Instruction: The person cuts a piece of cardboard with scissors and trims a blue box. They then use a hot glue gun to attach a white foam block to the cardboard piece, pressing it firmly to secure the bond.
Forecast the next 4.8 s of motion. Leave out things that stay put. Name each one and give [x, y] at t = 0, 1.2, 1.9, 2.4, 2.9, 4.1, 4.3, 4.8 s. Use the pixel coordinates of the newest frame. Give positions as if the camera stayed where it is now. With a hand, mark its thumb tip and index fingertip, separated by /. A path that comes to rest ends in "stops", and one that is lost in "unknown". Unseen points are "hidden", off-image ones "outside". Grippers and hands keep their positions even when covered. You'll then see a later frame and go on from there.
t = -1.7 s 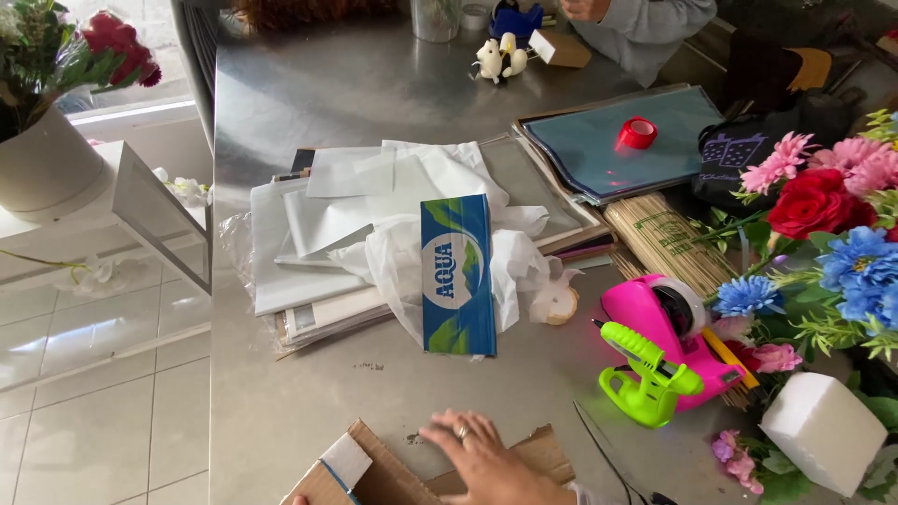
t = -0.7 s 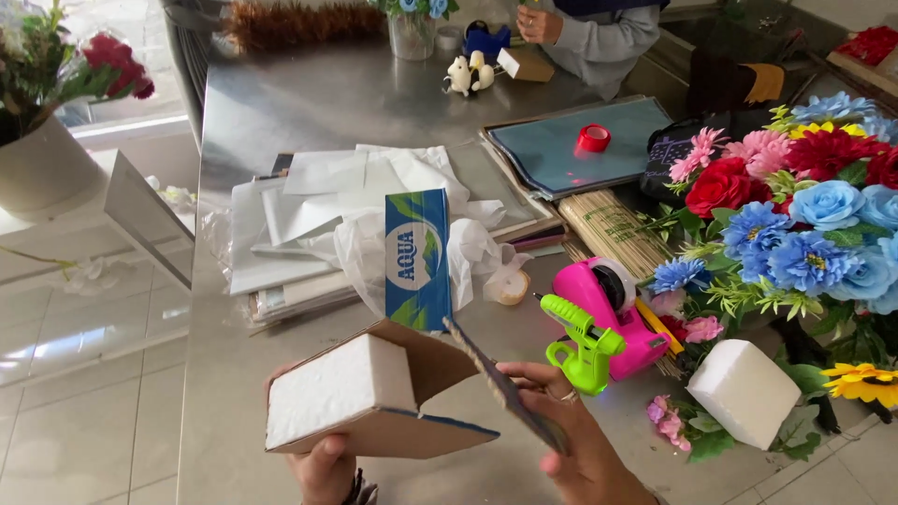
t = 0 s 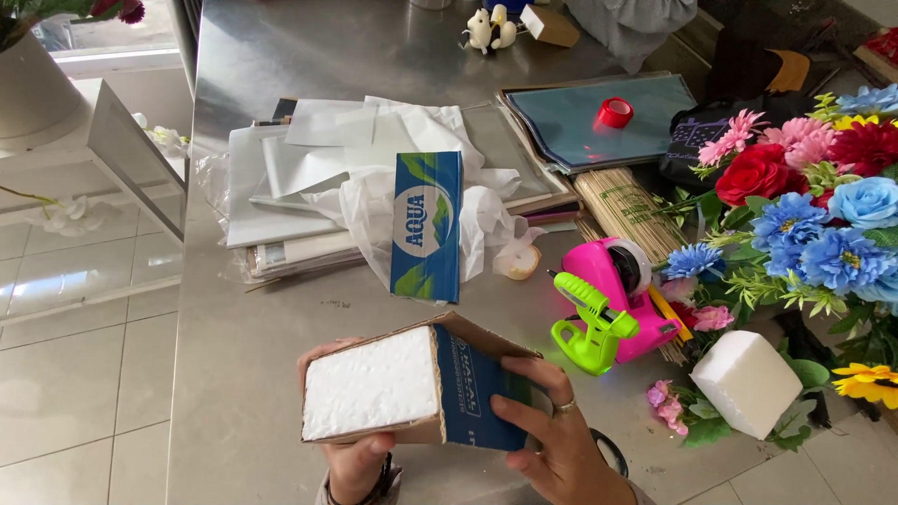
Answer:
folded cardboard sleeve: [421, 400] [398, 410] [355, 391] [448, 387] [477, 386] [475, 391] [468, 385] [476, 386]
flat white foam block: [370, 383] [438, 436] [349, 309] [371, 349] [391, 342] [400, 302] [395, 296] [408, 298]
long cardboard strip with blue printed back: [480, 393] [529, 398] [597, 351] [513, 358] [481, 330] [481, 324] [472, 321] [485, 342]
left hand: [381, 430]/[337, 350] [480, 478]/[377, 420] [303, 331]/[303, 328] [402, 374]/[325, 347] [426, 368]/[341, 343] [427, 322]/[355, 303] [418, 314]/[353, 289] [433, 315]/[369, 299]
right hand: [517, 455]/[495, 399] [536, 424]/[519, 371] [691, 328]/[704, 303] [549, 381]/[561, 345] [506, 374]/[505, 330] [488, 375]/[484, 320] [487, 399]/[477, 331] [500, 373]/[482, 331]

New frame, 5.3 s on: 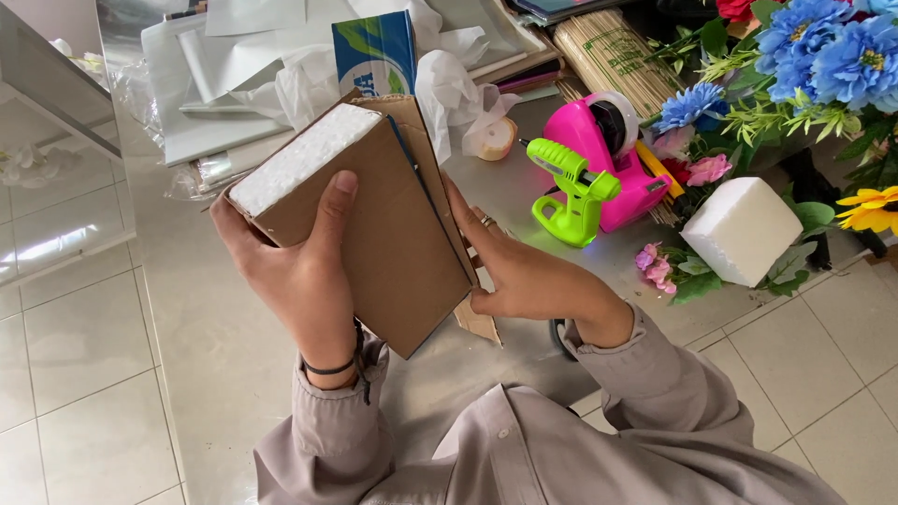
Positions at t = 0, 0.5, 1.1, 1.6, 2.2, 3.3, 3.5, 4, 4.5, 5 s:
folded cardboard sleeve: [372, 238] [368, 240] [315, 281] [385, 278] stops
flat white foam block: [305, 159] [285, 162] [373, 203] [420, 226] stops
long cardboard strip with blue printed back: [432, 203] [435, 207] [520, 363] [505, 363] [487, 279] [520, 231] [539, 219] [569, 223] [562, 234] [577, 237]
black-handled scissors: [560, 334] [560, 334] [560, 334] [560, 334] [560, 334] [620, 325] [674, 321] [678, 307] [660, 285] [660, 284]
left hand: [343, 175]/[268, 173] [320, 177]/[253, 176] [264, 221]/[240, 238] [482, 295]/[467, 277] [465, 245]/[469, 227] [508, 213]/[503, 163] [528, 207]/[504, 155] [566, 212]/[547, 153] [580, 217]/[570, 153] [594, 220]/[585, 157]
right hand: [473, 297]/[448, 187] [482, 296]/[486, 194] [511, 268]/[518, 191] [481, 282]/[473, 218] [481, 226]/[510, 173] [623, 375]/[598, 321] [636, 380]/[632, 333] [619, 355]/[608, 309] [622, 333]/[605, 303] [631, 332]/[611, 300]

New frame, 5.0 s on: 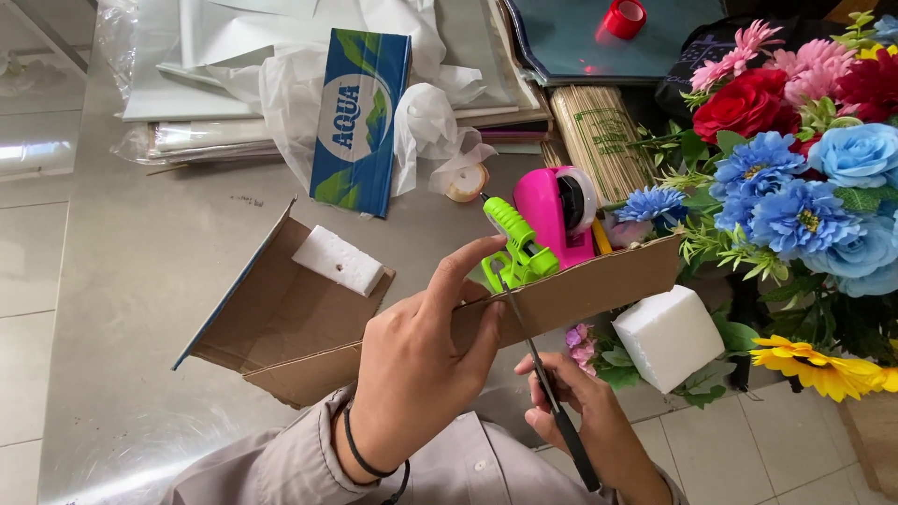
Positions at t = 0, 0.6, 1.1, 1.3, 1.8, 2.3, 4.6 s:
long cardboard strip with blue printed back: [470, 323] [475, 331] [488, 360] [476, 351] [481, 368] [445, 338] [464, 295]
black-handled scissors: [547, 386] [544, 386] [548, 400] [537, 399] [541, 399] [567, 354] hidden
left hand: [495, 309]/[496, 247] [501, 318]/[502, 255] [510, 342]/[519, 277] [498, 333]/[508, 269] [510, 349]/[498, 265] [409, 264]/[375, 209] [187, 225]/[174, 205]
right hand: [529, 414]/[519, 376] [533, 408]/[526, 385] [518, 421]/[533, 399] [512, 448]/[513, 390] [506, 424]/[535, 408] [537, 385]/[532, 369] [480, 307]/[488, 300]

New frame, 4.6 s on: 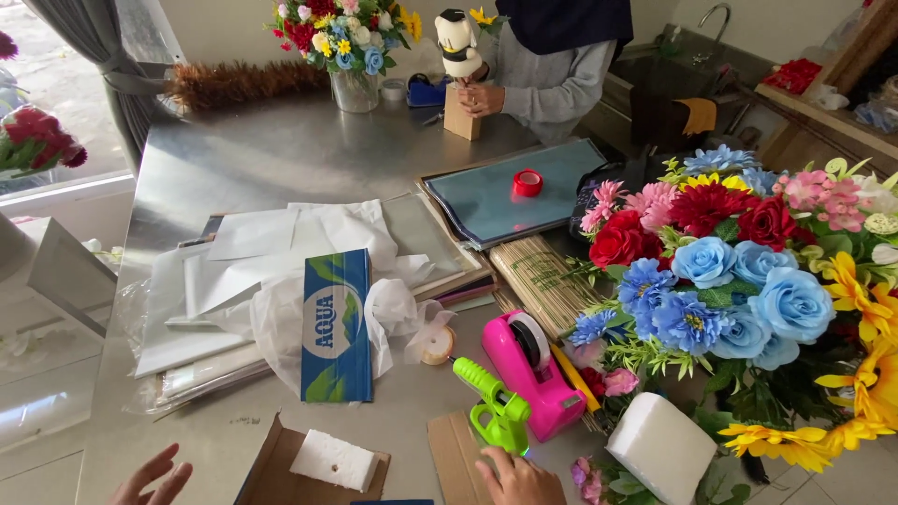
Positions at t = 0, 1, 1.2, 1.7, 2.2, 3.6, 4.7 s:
folded cardboard sleeve: [302, 474] [320, 454] [348, 460] outside outside outside outside
flat white foam block: [334, 460] [331, 439] [352, 445] outside outside outside outside
long cardboard strip with blue printed back: [460, 460] [432, 454] stops
left hand: [189, 466]/[177, 448] [257, 448]/[273, 431] [351, 477]/[301, 415] outside/[368, 463] outside outside outside
right hand: [481, 467]/[488, 456] [355, 461]/[350, 414] [410, 483]/[373, 436] outside/[479, 451] outside/[530, 415] outside outside

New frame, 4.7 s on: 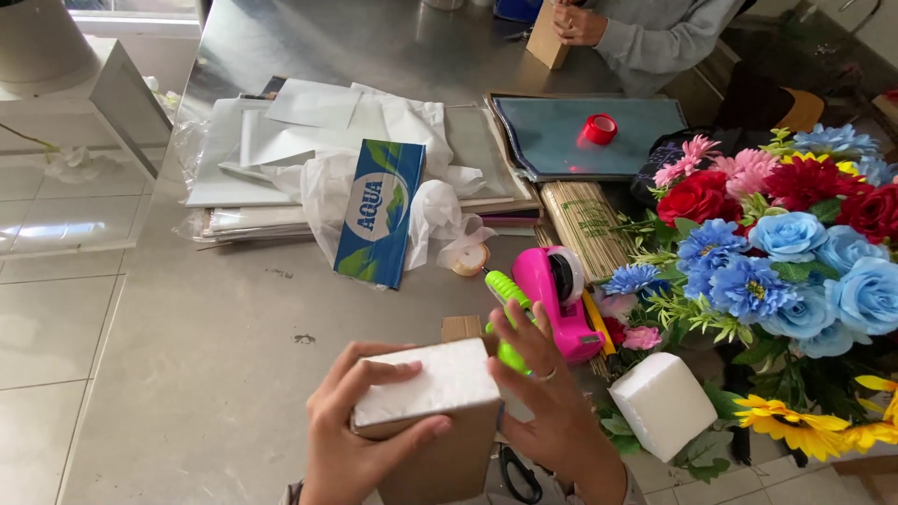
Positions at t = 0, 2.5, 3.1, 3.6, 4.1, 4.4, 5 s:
folded cardboard sleeve: [435, 442] hidden hidden [336, 421] [329, 441] [331, 461] [352, 459]
flat white foam block: [427, 384] hidden hidden [303, 374] [294, 398] [321, 440] [315, 430]
long cardboard strip with blue printed back: [462, 328] [462, 328] [462, 328] [472, 379] [480, 355] [461, 410] [462, 362]
short brown cardboard piece: hidden [556, 434] [665, 345] [639, 349] stops
right hand: [477, 401]/[487, 362] [597, 452]/[540, 389] [643, 356]/[669, 316] [444, 411]/[483, 397] [491, 430]/[475, 370] [480, 484]/[457, 430] [494, 422]/[492, 393]

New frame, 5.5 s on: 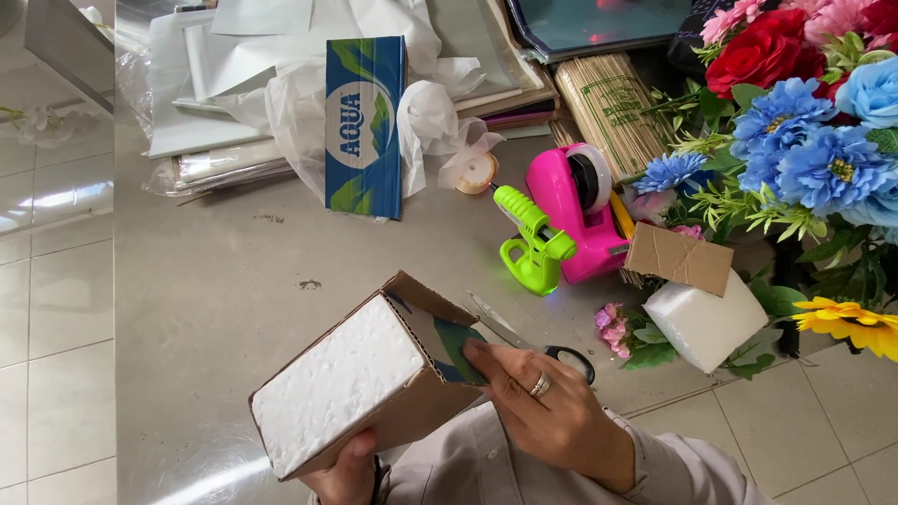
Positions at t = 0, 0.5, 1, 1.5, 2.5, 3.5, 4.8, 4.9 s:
folded cardboard sleeve: [379, 400] [419, 390] [430, 394] [436, 381] [311, 377] stops
flat white foam block: [340, 383] [393, 357] [412, 329] [456, 349] [413, 297] hidden hidden hidden
long cardboard strip with blue printed back: [446, 346] [478, 323] [489, 317] [515, 296] [489, 351] [428, 286] [357, 222] [356, 223]
black-handled scissors: [533, 348] [533, 348] [533, 348] [533, 348] [533, 348] [589, 358] [566, 403] [565, 404]
left hand: [368, 431]/[302, 395] [423, 404]/[320, 363] [444, 373]/[368, 361] [495, 382]/[400, 346] [488, 377]/[466, 388] [446, 313]/[434, 273] [397, 278]/[369, 245] [400, 280]/[371, 249]
right hand: [488, 383]/[473, 349] [499, 371]/[493, 316] [503, 349]/[500, 319] [527, 314]/[529, 315] [557, 282]/[536, 283] [569, 413]/[562, 368] [567, 450]/[545, 413] [565, 449]/[544, 412]

